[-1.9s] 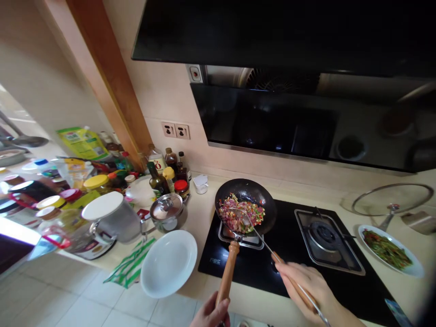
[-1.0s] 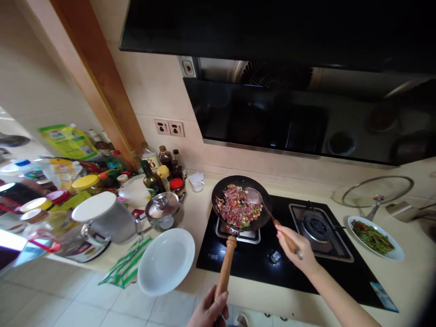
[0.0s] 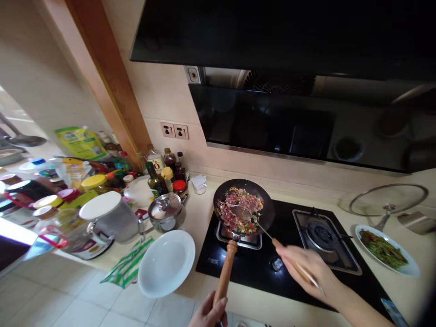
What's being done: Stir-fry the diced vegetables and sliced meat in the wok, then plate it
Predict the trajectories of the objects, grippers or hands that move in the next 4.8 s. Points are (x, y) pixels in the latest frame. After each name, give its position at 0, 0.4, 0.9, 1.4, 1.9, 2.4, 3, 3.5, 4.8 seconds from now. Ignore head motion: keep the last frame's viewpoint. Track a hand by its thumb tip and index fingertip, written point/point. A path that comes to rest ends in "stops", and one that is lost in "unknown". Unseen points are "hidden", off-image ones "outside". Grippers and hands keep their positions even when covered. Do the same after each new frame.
metal spatula with wooden handle: (270, 237) (279, 213) (272, 214) (279, 212) (248, 222) (253, 215) (273, 195) (260, 232) (268, 226)
left hand: (226, 296)/(226, 304) (227, 296)/(227, 305) (227, 296)/(227, 304) (227, 297)/(227, 304) (226, 295)/(227, 303) (228, 298)/(226, 307) (226, 299)/(228, 296) (228, 299)/(229, 295) (227, 299)/(227, 293)
right hand: (281, 260)/(269, 249) (281, 229)/(276, 221) (283, 236)/(279, 228) (280, 217)/(278, 214) (261, 236)/(253, 233) (266, 230)/(260, 228) (273, 193)/(273, 195) (275, 243)/(265, 237) (281, 247)/(277, 239)

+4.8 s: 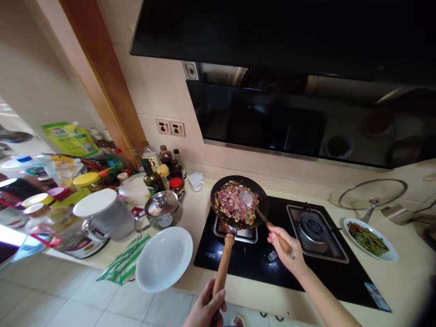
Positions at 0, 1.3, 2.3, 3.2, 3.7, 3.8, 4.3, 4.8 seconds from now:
metal spatula with wooden handle: (264, 219) (270, 212) (273, 241) (256, 236) (254, 238) (253, 226) (261, 200) (262, 237)
left hand: (225, 288)/(225, 284) (241, 290)/(242, 290) (227, 276)/(237, 285) (225, 279)/(230, 289) stops
right hand: (276, 238)/(272, 231) (281, 224)/(276, 220) (295, 259)/(288, 260) (268, 252)/(256, 249) (261, 251)/(251, 245) (265, 249)/(255, 243) (264, 204)/(262, 202) (284, 271)/(276, 271)

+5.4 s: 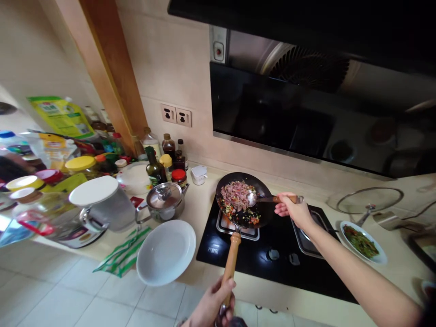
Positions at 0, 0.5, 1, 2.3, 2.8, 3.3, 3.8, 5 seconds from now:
black wok with wooden handle: (245, 201) (250, 201) (255, 201) (252, 199) stops
metal spatula with wooden handle: (273, 199) (269, 188) hidden (279, 215) (270, 212) (272, 220) (273, 218) (284, 208)
right hand: (284, 196)/(280, 197) (279, 183)/(275, 184) unknown

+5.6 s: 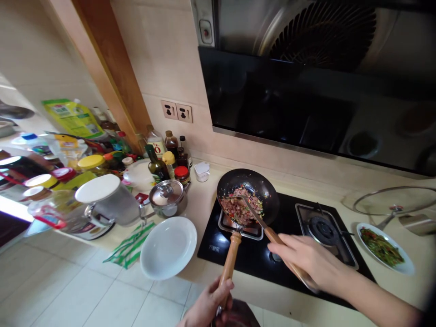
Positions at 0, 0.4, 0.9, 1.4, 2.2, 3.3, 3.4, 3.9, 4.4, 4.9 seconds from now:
metal spatula with wooden handle: (266, 229) (266, 208) (266, 195) (257, 248) (278, 188) (277, 232) (277, 213) (296, 199) (282, 201) (277, 226)
left hand: (230, 277)/(230, 288) (232, 280)/(230, 289) (229, 279)/(230, 289) (231, 280)/(231, 289) (232, 285)/(233, 295) (251, 282)/(248, 284) (267, 279)/(266, 268) (281, 257)/(278, 252) (254, 271)/(252, 285) (231, 281)/(234, 285)
right hand: (285, 265)/(268, 255) (278, 224)/(271, 221) (267, 201)/(263, 198) (277, 279)/(267, 273) (287, 182)/(285, 185) (296, 251)/(283, 247) (297, 236)/(286, 231) (311, 213)/(304, 207) (300, 209)/(293, 206) (290, 244)/(278, 238)

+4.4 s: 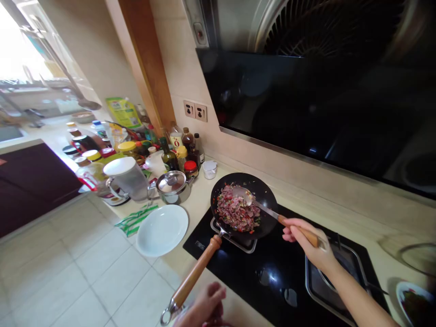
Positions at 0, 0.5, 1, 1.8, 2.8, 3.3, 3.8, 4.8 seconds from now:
metal spatula with wooden handle: (275, 215) (260, 241) (253, 244) (262, 236) (273, 230) (274, 232) (270, 260) (268, 227)
left hand: (229, 283)/(225, 297) (194, 281)/(201, 287) (194, 282)/(201, 290) (194, 285)/(201, 293) (194, 284)/(201, 291) stops
right hand: (293, 231)/(287, 225) (267, 266)/(255, 255) (258, 262)/(248, 253) (267, 257)/(263, 246) (278, 255)/(275, 244) (278, 262)/(275, 251) (279, 282)/(273, 268) (268, 247)/(265, 237)

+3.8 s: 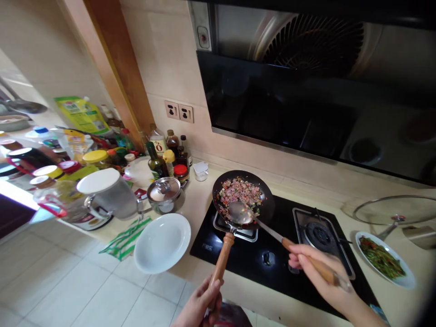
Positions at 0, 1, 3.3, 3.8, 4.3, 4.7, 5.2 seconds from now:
metal spatula with wooden handle: (279, 238) (271, 212) (245, 231) stops
pair of black chopsticks: hidden hidden (358, 278) (312, 231) (282, 216) (278, 216) (291, 219)
left hand: (219, 278)/(223, 285) (219, 278)/(223, 283) (402, 299)/(389, 306) (306, 296)/(305, 295) (213, 286)/(225, 280) (222, 278)/(230, 276) (222, 280)/(230, 278)
right hand: (293, 252)/(286, 242) (279, 228)/(274, 220) unknown

